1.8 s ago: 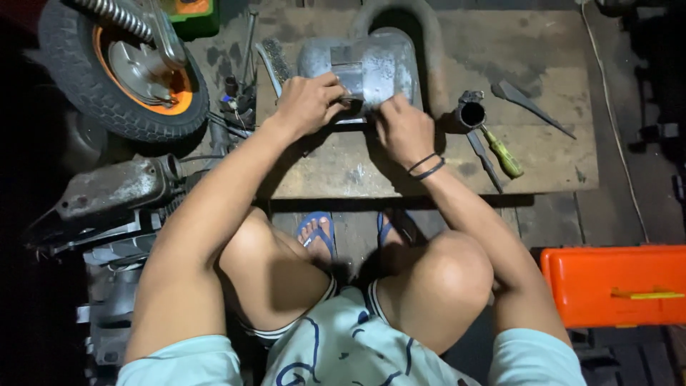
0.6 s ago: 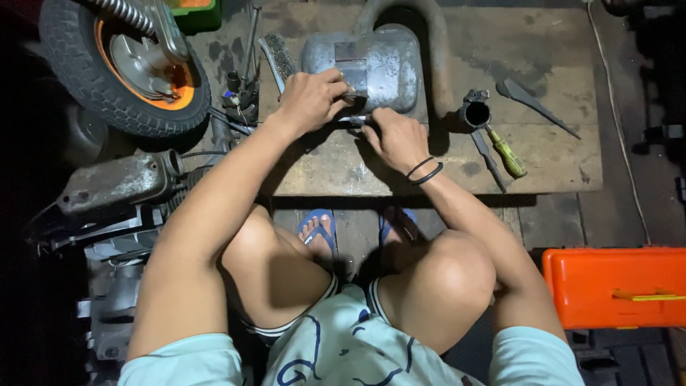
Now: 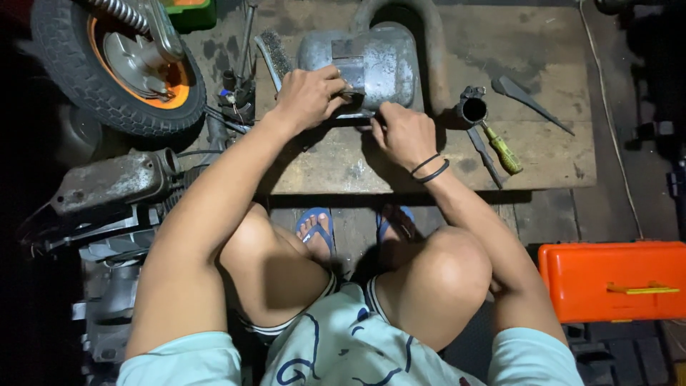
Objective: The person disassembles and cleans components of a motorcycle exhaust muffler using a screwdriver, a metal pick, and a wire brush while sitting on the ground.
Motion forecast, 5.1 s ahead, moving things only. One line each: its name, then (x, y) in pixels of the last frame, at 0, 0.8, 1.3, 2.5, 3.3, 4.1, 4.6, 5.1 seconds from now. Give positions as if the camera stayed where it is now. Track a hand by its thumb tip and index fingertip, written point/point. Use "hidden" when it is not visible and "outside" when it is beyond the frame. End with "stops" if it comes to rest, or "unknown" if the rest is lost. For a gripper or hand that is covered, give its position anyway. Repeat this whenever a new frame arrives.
small metal pick tool: (368, 115) (371, 121) (375, 118) (372, 113) (369, 118) (400, 123) (393, 123) hidden
right hand: (374, 118)/(388, 121) (376, 124)/(388, 124) (380, 122)/(393, 126) (378, 114)/(391, 120) (373, 120)/(387, 125) (393, 123)/(405, 117) (404, 121)/(407, 129) (415, 119)/(415, 118)

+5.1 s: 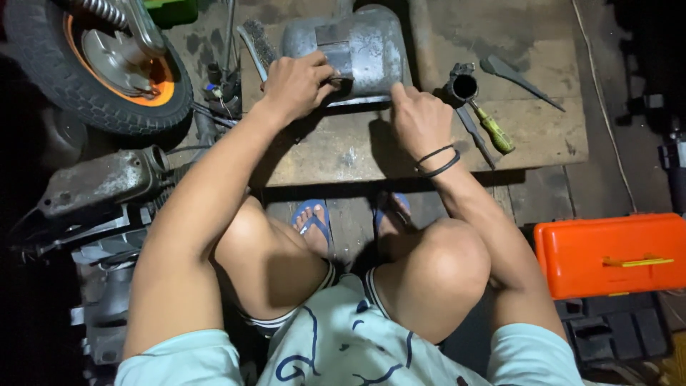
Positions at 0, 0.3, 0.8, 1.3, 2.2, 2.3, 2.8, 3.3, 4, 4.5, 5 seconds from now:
metal exhaust muffler with curved pipe: (359, 50) (360, 52) (357, 53) (361, 60) (382, 78) (382, 78) (369, 54) (366, 52) (365, 59) (360, 50) (361, 50)
small metal pick tool: hidden hidden hidden hidden outside outside outside (504, 22) (493, 77) (485, 100) (498, 106)
flat steel file: (475, 135) (475, 135) (475, 135) (475, 135) (475, 135) (475, 135) (475, 135) (475, 135) (475, 135) (465, 117) (422, 124)
left hand: (335, 87)/(331, 73) (336, 89)/(328, 81) (337, 91)/(328, 82) (355, 86)/(352, 50) (420, 22)/outside (395, 50)/(395, 27) (372, 61)/(363, 37) (359, 95)/(348, 67) (354, 97)/(353, 55) (340, 95)/(355, 65) (327, 100)/(355, 72)
right hand: (404, 101)/(404, 100) (407, 93)/(404, 96) (408, 95)/(414, 101) (449, 105)/(442, 87) outside outside (484, 1)/outside (500, 26)/(509, 29) (484, 94)/(505, 89) (459, 132)/(477, 123) (426, 136)/(428, 143)

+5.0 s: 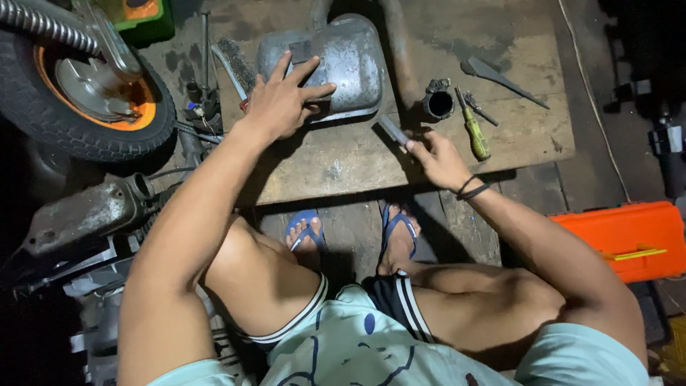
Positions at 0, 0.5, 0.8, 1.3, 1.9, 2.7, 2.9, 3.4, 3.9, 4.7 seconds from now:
left hand: (307, 116)/(332, 86) (304, 116)/(332, 86) (293, 110)/(333, 88) (306, 114)/(333, 87) (305, 117)/(332, 87) (304, 116)/(333, 87) (306, 116)/(331, 86) (309, 116)/(333, 88) (306, 115)/(331, 87) (310, 112)/(332, 88)
right hand: (409, 144)/(412, 150) (401, 137)/(397, 122) (401, 135)/(397, 119) (397, 138)/(394, 122) (397, 137)/(393, 122) (401, 132)/(395, 122) (402, 134)/(397, 125) (406, 137)/(420, 153) (403, 135)/(398, 125) (401, 132)/(402, 147)

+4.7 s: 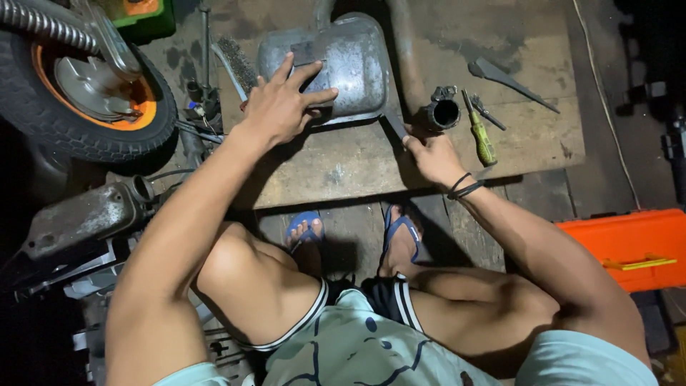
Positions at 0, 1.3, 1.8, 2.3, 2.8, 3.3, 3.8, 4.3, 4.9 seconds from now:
metal exhaust muffler with curved pipe: (340, 65) (339, 62) (329, 64) (330, 63) (333, 63) (336, 61) (368, 58) (372, 66) (367, 69)
flat steel file: (401, 131) (459, 101) (433, 85) (431, 90) (444, 69) (424, 65) (440, 115) (442, 123) (430, 128)
wire brush with red handle: (232, 73) (232, 73) (193, 60) (199, 43) (242, 57) stops
left hand: (312, 116)/(334, 91) (292, 88)/(324, 74) (227, 64)/(179, 50) (227, 96)/(212, 46) (279, 63)/(261, 48) (299, 73)/(301, 78) (316, 48)/(310, 56) (319, 57)/(316, 61) (322, 75)/(318, 66)
right hand: (406, 137)/(406, 152) (443, 109)/(457, 115) (429, 100)/(415, 100) (424, 108)/(420, 114) (421, 82)/(443, 71) (396, 81)/(425, 69) (405, 127)/(439, 114) (418, 137)/(436, 127) (430, 144)/(430, 113)

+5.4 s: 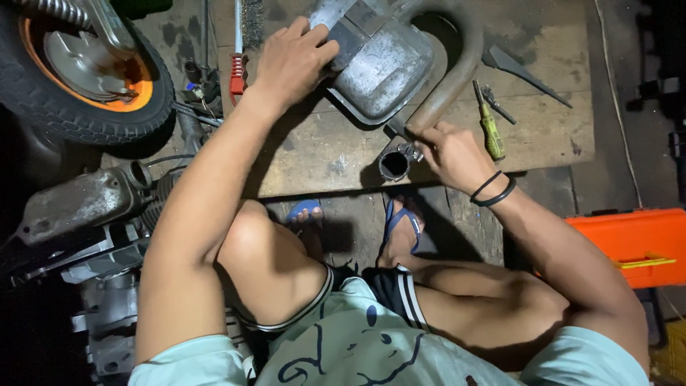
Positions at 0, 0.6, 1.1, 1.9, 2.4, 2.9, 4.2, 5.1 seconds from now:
flat steel file: (404, 132) (407, 132) (406, 128) (402, 130) (403, 130) (408, 129) (410, 121) (430, 91)
right hand: (419, 145)/(412, 130) (416, 138)/(416, 128) (415, 136)/(407, 122) (412, 138)/(405, 124) (413, 137)/(406, 124) (418, 134)/(411, 122) (420, 128)/(414, 115) (455, 94)/(442, 93)

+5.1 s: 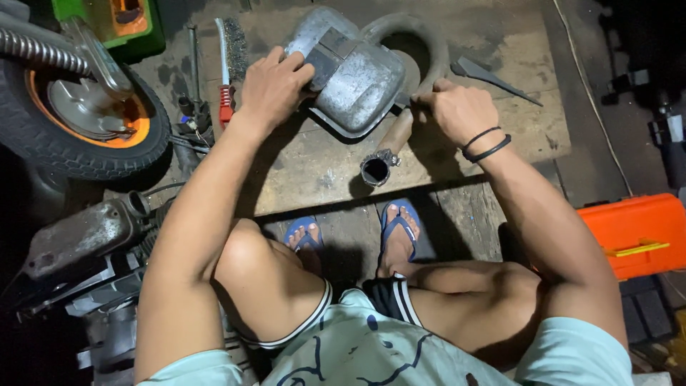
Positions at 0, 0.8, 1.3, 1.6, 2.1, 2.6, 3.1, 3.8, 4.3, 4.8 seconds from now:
flat steel file: (405, 102) (407, 103) (407, 103) (409, 102) (409, 101) (409, 101) (408, 98) (410, 98) (410, 93) (415, 82)
left hand: (294, 73)/(301, 76) (292, 72)/(301, 75) (298, 73)/(302, 76) (297, 73)/(301, 76) (294, 73)/(303, 73) (291, 73)/(300, 79) (296, 74)/(301, 81) (297, 73)/(299, 83) (295, 77)/(300, 82) (309, 79)/(300, 82)
right hand: (429, 103)/(417, 103) (418, 114)/(416, 101) (417, 113)/(414, 100) (419, 115)/(418, 98) (418, 109)/(417, 97) (417, 110)/(419, 101) (417, 110)/(416, 95) (424, 105)/(419, 100) (420, 103)/(417, 88) (425, 95)/(422, 79)

